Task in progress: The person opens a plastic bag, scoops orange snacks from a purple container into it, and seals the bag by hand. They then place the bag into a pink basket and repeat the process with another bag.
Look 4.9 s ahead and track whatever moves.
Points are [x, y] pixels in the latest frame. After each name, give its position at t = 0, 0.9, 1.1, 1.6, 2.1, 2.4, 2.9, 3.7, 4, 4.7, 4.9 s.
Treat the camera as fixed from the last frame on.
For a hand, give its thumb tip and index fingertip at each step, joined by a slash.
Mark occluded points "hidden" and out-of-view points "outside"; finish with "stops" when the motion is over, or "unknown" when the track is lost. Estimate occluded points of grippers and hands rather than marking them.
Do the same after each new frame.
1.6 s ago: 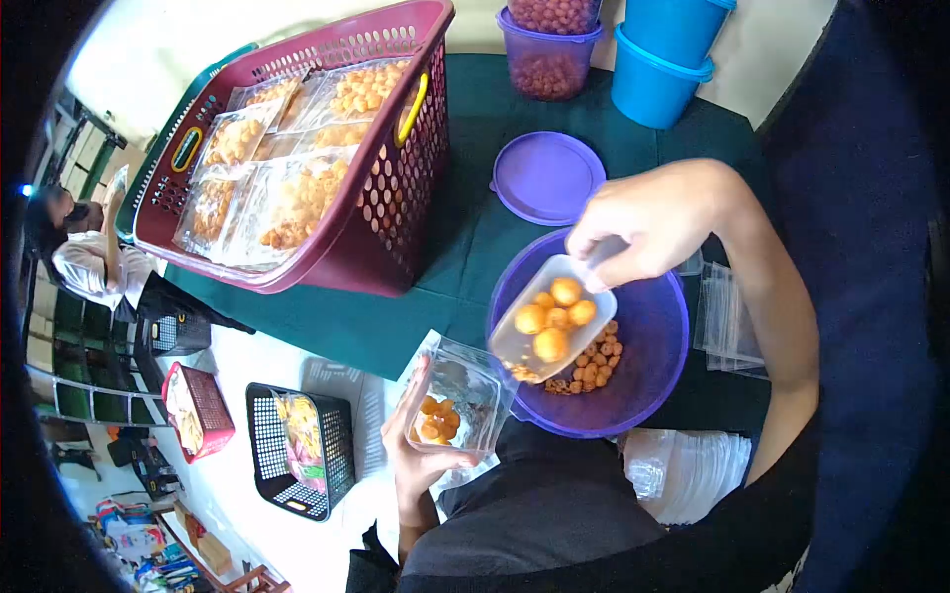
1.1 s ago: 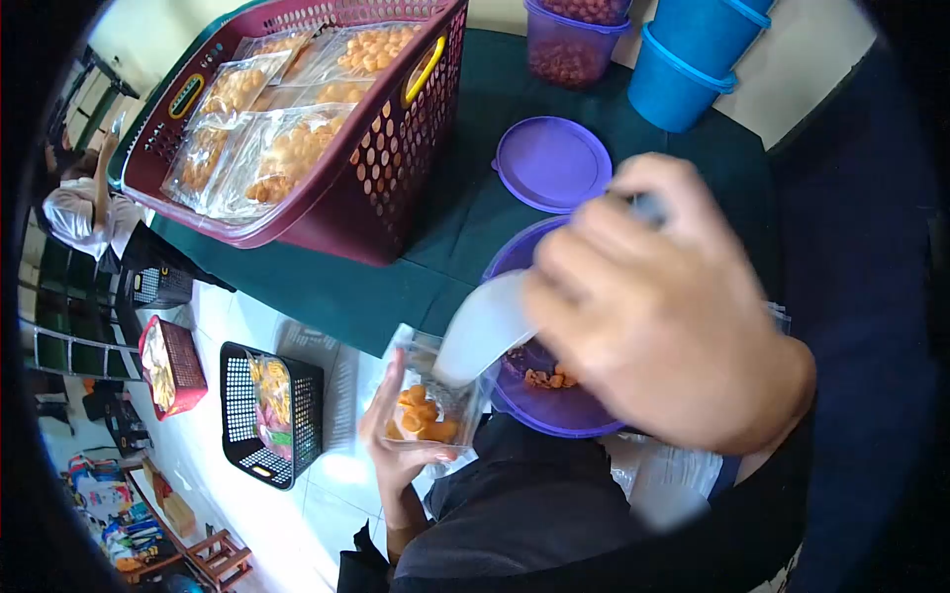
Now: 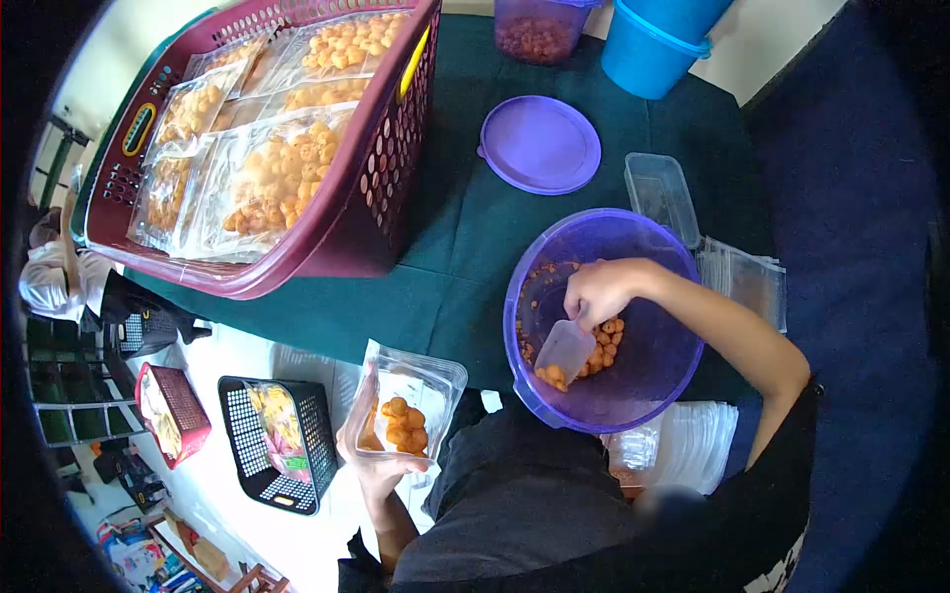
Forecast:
clear plastic zip bag with orange snacks: [407, 412] [504, 444] [500, 455] [418, 481] [411, 444] [414, 436] [462, 458] [442, 433] [428, 444] [416, 447] [463, 441]
translucent plastic scoop: [564, 353] [572, 354] [540, 461] [561, 293] [581, 346] [555, 343] [647, 286] [614, 302] [589, 316] [560, 352] [575, 351]
left hand: [436, 471]/[366, 377] [544, 490]/[452, 415] [546, 495]/[453, 417] [376, 545]/[352, 440] [312, 459]/[328, 392] [313, 438]/[347, 375] [392, 477]/[456, 349] [472, 495]/[387, 394] [436, 505]/[378, 398] [424, 511]/[366, 400] [488, 510]/[403, 401]
right hand: [587, 333]/[580, 320] [629, 325]/[613, 300] [602, 421]/[603, 416] [590, 291]/[589, 285] [592, 337]/[592, 330] [575, 320]/[581, 315] [683, 254]/[687, 255] [654, 304]/[652, 288] [619, 311]/[615, 303] [587, 329]/[585, 332] [599, 328]/[606, 326]

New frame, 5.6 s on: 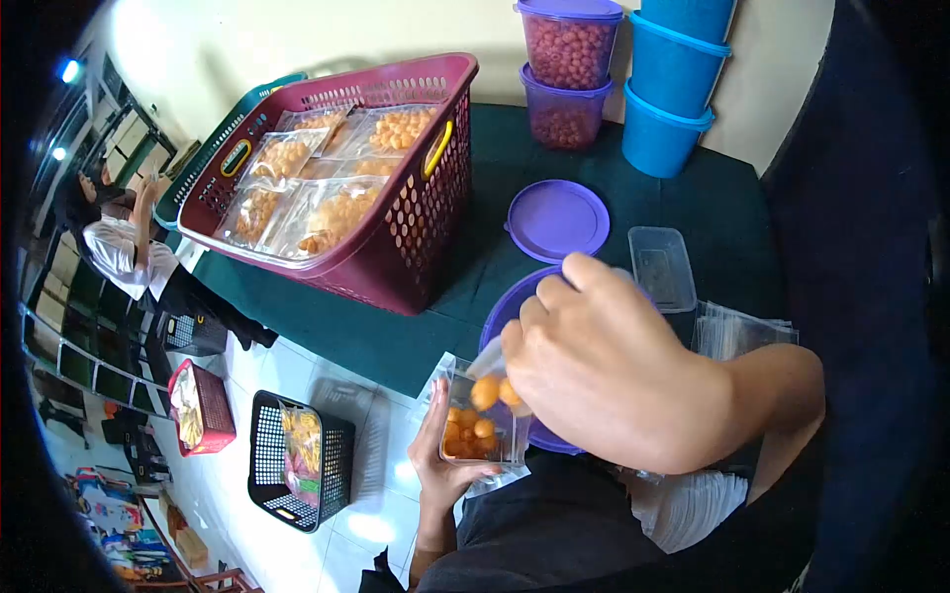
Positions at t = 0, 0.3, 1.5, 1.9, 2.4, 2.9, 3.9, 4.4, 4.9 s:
clear plastic zip bag with orange snacks: [472, 424] [421, 444] [420, 453] [426, 441] [559, 417] [545, 462] [546, 417] [489, 466] [422, 509]
translucent plastic scoop: [497, 371] [554, 337] [555, 379] [567, 376] stops
left hand: [503, 473]/[441, 390] [411, 470]/[391, 390] [358, 435]/[410, 400] [342, 421]/[413, 367] [372, 412]/[408, 389] [385, 452]/[416, 435] [497, 479]/[506, 433] [416, 449]/[428, 434] [363, 507]/[367, 497]
right hand: [557, 366]/[571, 358] [593, 329]/[593, 323] [557, 344]/[555, 338] [513, 526]/[486, 466] [572, 490]/[588, 439] [555, 509]/[578, 474] [554, 491]/[581, 438] [524, 501]/[521, 472] [493, 516]/[487, 504]

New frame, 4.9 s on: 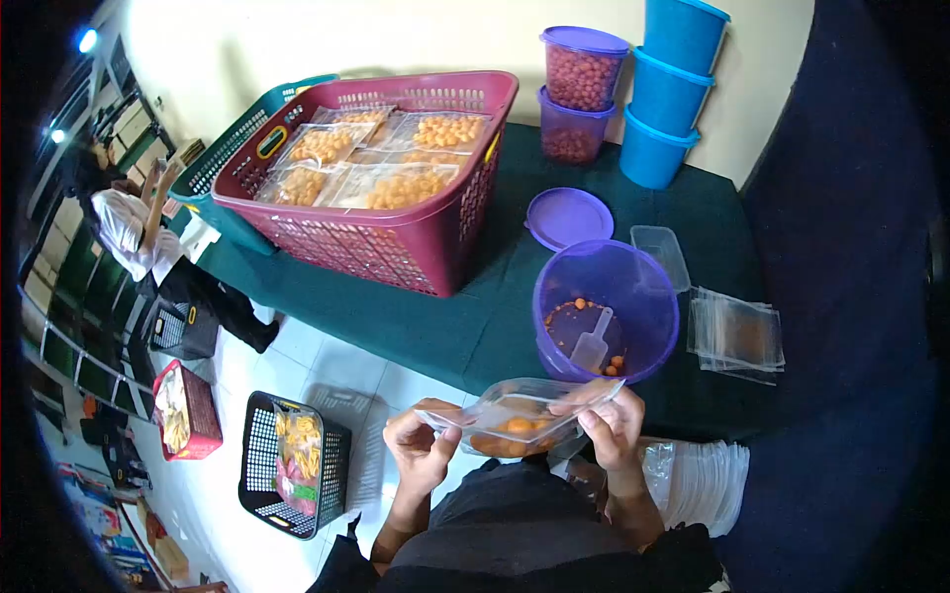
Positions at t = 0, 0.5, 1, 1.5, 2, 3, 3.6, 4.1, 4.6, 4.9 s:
clear plastic zip bag with orange snacks: [518, 417] [471, 442] [416, 440] [283, 401] [213, 353] [381, 123] [380, 122] [345, 83] [391, 77] [428, 128]
left hand: [457, 426]/[460, 416] [421, 445]/[420, 441] [419, 467]/[417, 454] [272, 425]/[266, 417] [199, 375]/[196, 369] [216, 190]/[211, 194] [207, 177]/[206, 189] [149, 189]/[151, 185] [189, 191]/[196, 191] [215, 210]/[219, 218]
right hand: [582, 414]/[576, 402] [538, 415]/[544, 393] [433, 450]/[425, 440] [317, 389]/[325, 382] [242, 345]/[242, 334] [365, 112]/[381, 104] [384, 71]/[400, 68] [345, 38]/[353, 40] [396, 40]/[394, 48] [419, 108]/[431, 89]

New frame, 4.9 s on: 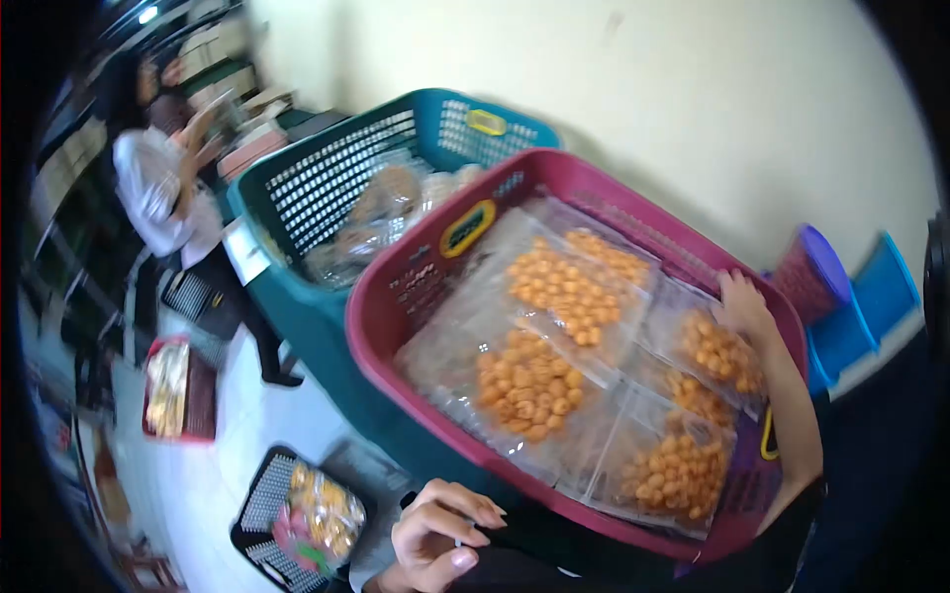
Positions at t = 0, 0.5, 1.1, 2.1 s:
clear plastic zip bag with orange snacks: [708, 344] [699, 352] [704, 352] [719, 377]
left hand: [471, 551]/[462, 542] [504, 580]/[509, 571] outside outside
right hand: [714, 314]/[724, 282] [714, 401]/[713, 326] [716, 401]/[725, 332] [728, 416]/[747, 371]

